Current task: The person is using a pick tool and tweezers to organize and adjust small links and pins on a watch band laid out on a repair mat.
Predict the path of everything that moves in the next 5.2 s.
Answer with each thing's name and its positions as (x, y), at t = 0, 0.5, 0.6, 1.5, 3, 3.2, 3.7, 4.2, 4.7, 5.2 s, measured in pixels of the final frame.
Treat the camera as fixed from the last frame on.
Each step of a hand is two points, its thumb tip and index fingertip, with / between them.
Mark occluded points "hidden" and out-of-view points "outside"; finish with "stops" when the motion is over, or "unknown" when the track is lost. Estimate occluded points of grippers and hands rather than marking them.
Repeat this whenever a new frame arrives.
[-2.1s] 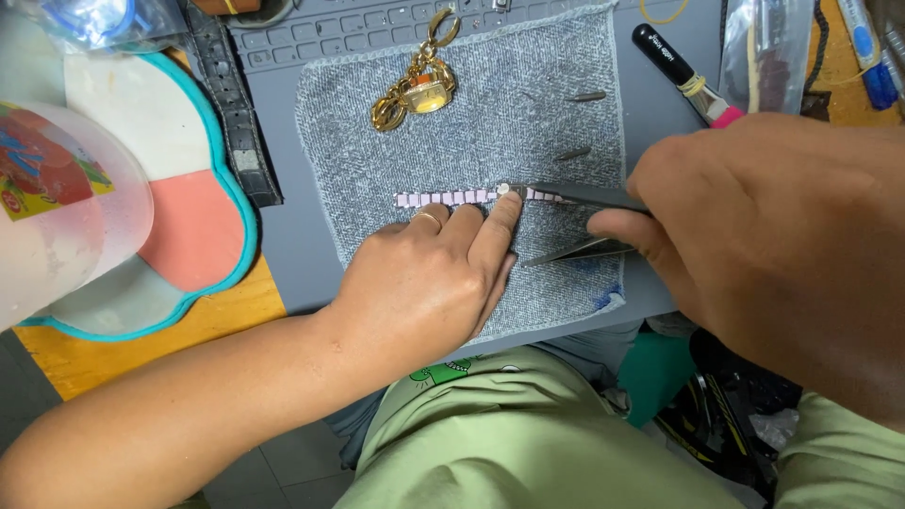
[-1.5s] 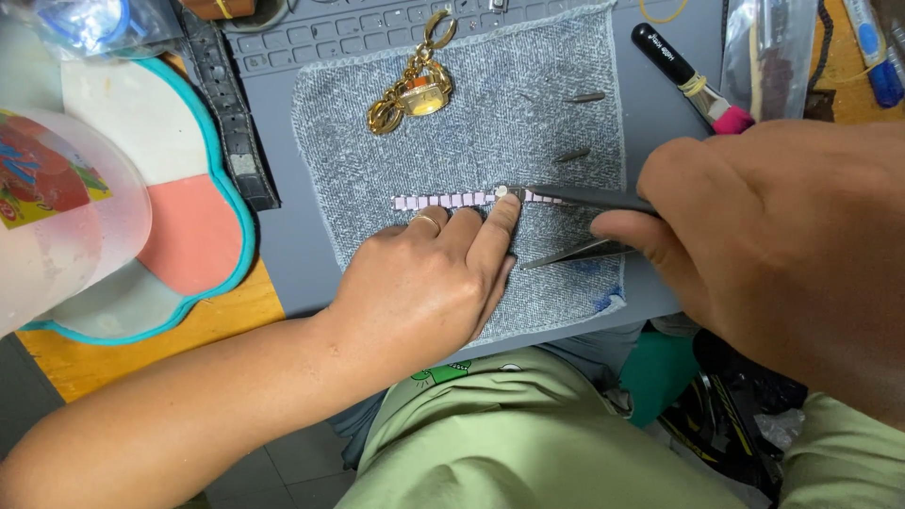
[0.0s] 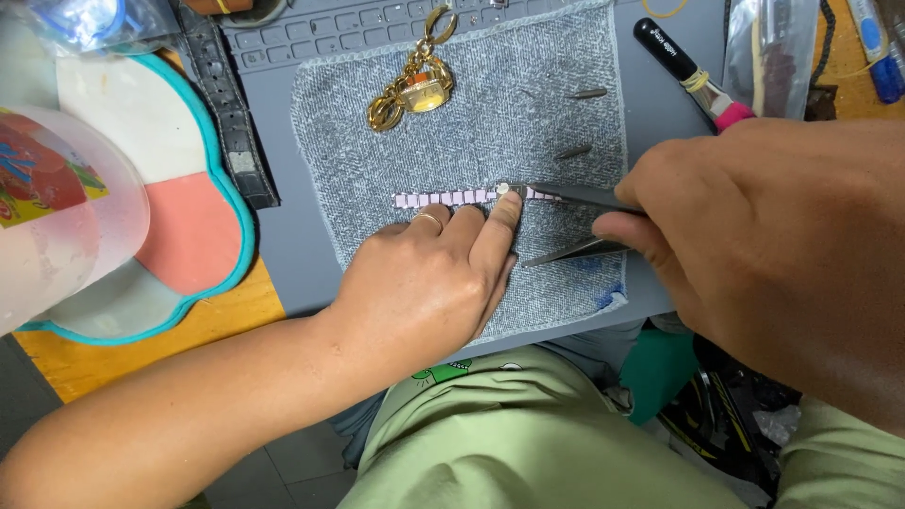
dark gray precision screwdriver: (619, 199) (637, 195) (641, 194) (660, 111) (649, 110) (650, 110) (678, 137) (675, 141) (684, 139) (693, 157)
left hand: (511, 257)/(509, 195) (506, 257)/(507, 195) (509, 256)/(507, 196) (494, 213)/(497, 175) (471, 186)/(474, 154) (467, 182)/(475, 148) (437, 155)/(487, 133) (441, 151)/(484, 161) (451, 162)/(473, 161) (454, 173)/(481, 156)
right hand: (594, 239)/(656, 208) (590, 228)/(732, 229) (586, 220)/(742, 233) (668, 121)/(681, 80) (659, 116)/(672, 78) (666, 114)/(676, 78) (756, 146)/(750, 90) (724, 140)/(723, 94) (760, 135)/(754, 93) (751, 166)/(750, 119)

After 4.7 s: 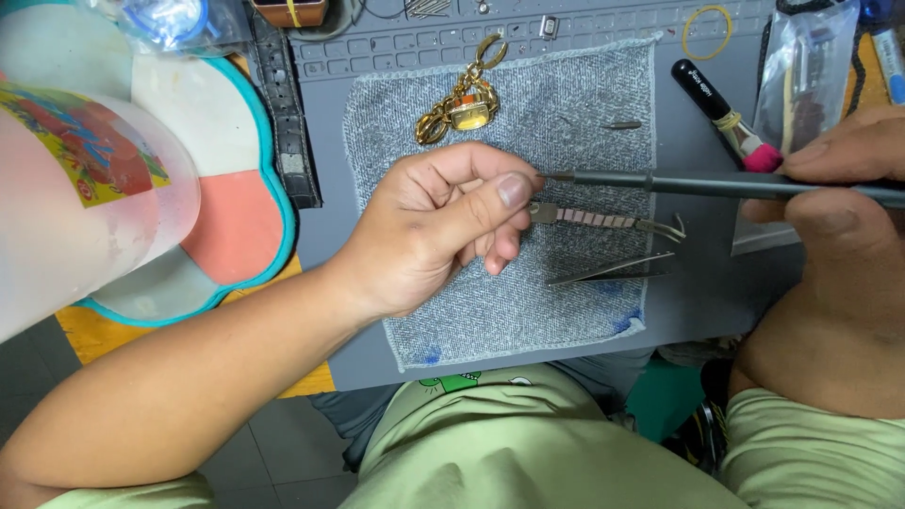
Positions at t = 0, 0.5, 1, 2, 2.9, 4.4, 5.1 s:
dark gray precision screwdriver: (728, 185) (734, 201) (732, 209) (720, 207) (688, 186) (681, 187) (741, 238)
left hand: (515, 191)/(533, 191) (516, 201)/(542, 187) (520, 206)/(543, 197) (521, 195)/(536, 181) (487, 160)/(512, 136) (473, 151)/(514, 134) (573, 341)/(575, 282)
right hand: (806, 189)/(800, 149) (792, 215)/(792, 171) (791, 233)/(786, 188) (770, 229)/(772, 179) (708, 205)/(749, 206) (718, 267)/(737, 210) (748, 277)/(776, 227)

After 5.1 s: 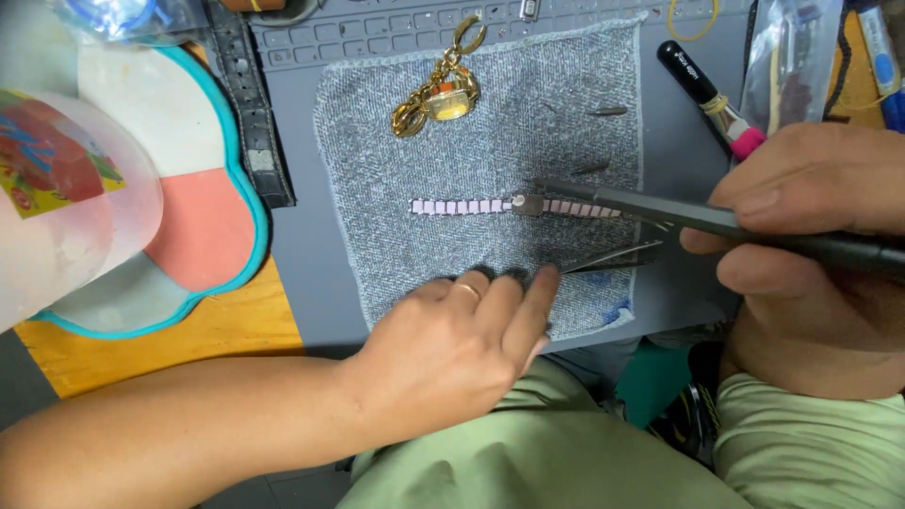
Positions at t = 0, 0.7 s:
dark gray precision screwdriver: (714, 222) (652, 234)
left hand: (548, 333)/(549, 272) (551, 298)/(539, 211)
right hand: (721, 262)/(750, 209) (643, 287)/(655, 211)

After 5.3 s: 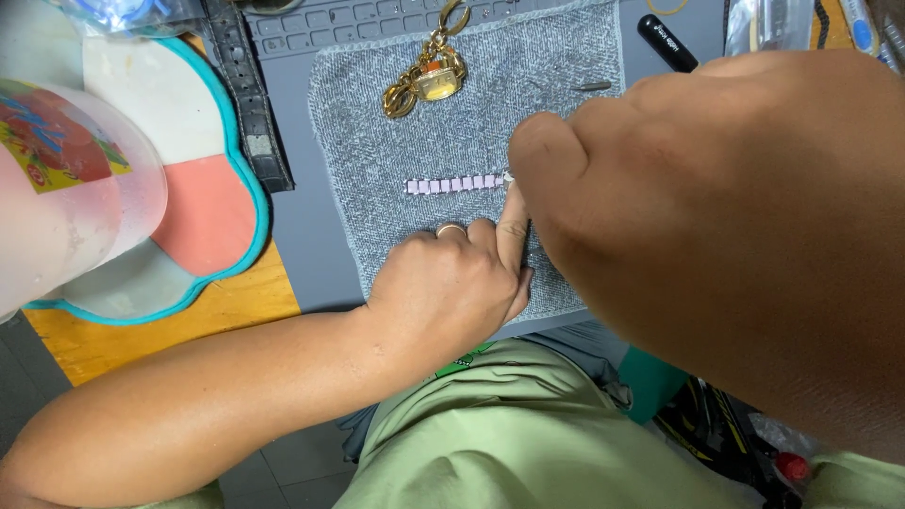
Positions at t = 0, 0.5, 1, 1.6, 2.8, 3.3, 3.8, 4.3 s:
dark gray precision screwdriver: hidden hidden (630, 139) (623, 101) (670, 101) (681, 140) (687, 133) (687, 148)
left hand: (524, 263)/(520, 178) (521, 265)/(518, 183) (527, 262)/(521, 179) (527, 272)/(519, 181) (479, 155)/(458, 179) (470, 136)/(507, 132) (469, 135)/(501, 145) (468, 132)/(501, 143)

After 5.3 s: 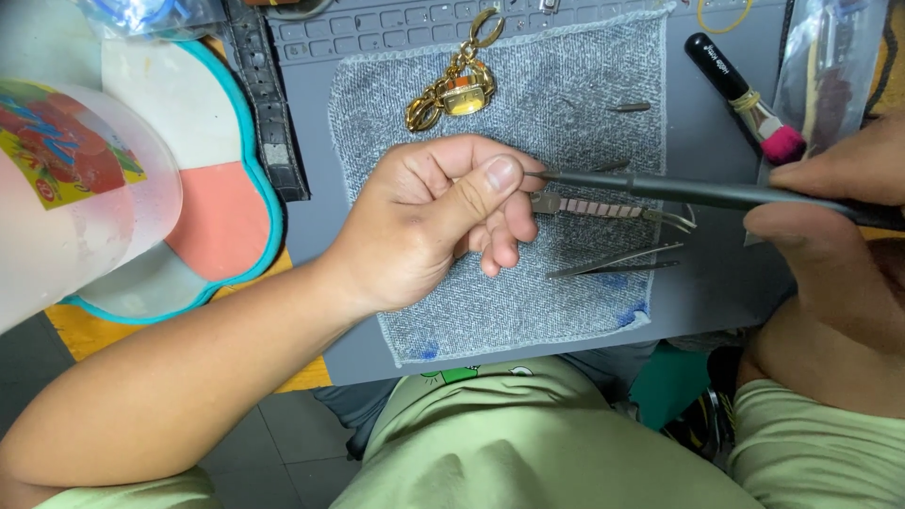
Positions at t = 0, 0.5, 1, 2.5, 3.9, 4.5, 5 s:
dark gray precision screwdriver: (721, 195) (718, 194) (718, 193) (761, 210) (741, 202) (754, 204) (749, 217)
watch with pink link band: (547, 204) (547, 204) (547, 204) (564, 205) (568, 210) (558, 211) (571, 207)
left hand: (510, 173)/(541, 186) (509, 170)/(544, 182) (501, 156)/(549, 165) (549, 240)/(558, 203) (557, 230)/(561, 199) (544, 224)/(557, 187) (526, 204)/(570, 193)
right hand: (760, 228)/(776, 165) (762, 230)/(773, 169) (754, 223)/(774, 166) (749, 256)/(781, 191) (716, 235)/(739, 178) (746, 248)/(767, 184) (795, 258)/(830, 208)

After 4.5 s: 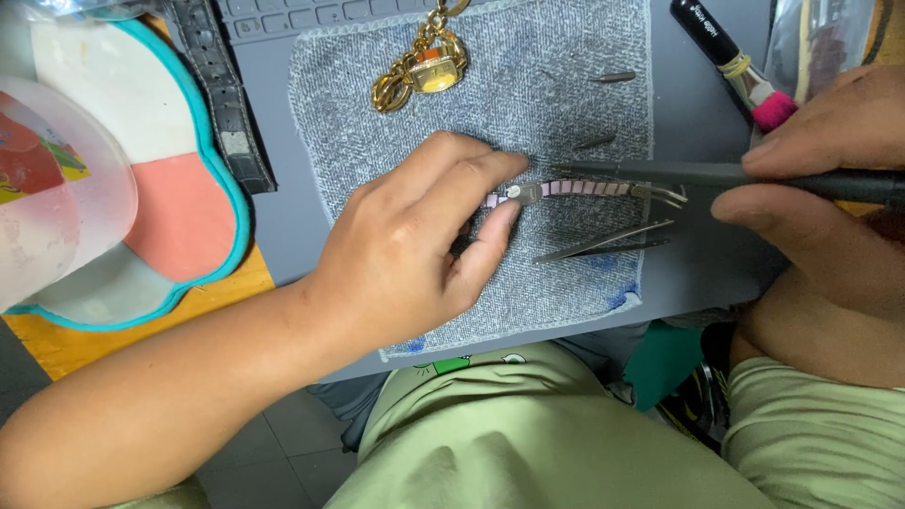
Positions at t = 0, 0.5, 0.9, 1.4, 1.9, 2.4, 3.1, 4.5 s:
dark gray precision screwdriver: (735, 175) (730, 189) (728, 186) (733, 201) (748, 201) (747, 202) (743, 201) (707, 199)
left hand: (509, 206)/(522, 165) (489, 184)/(538, 171) (491, 184)/(532, 177) (498, 186)/(529, 194) (499, 193)/(525, 197) (502, 202)/(527, 204) (506, 203)/(531, 206) (507, 239)/(529, 189)
right hand: (728, 222)/(748, 154) (778, 230)/(813, 176) (775, 220)/(813, 166) (761, 248)/(810, 183) (722, 225)/(719, 167) (697, 223)/(705, 173) (685, 233)/(691, 161) (617, 220)/(615, 179)

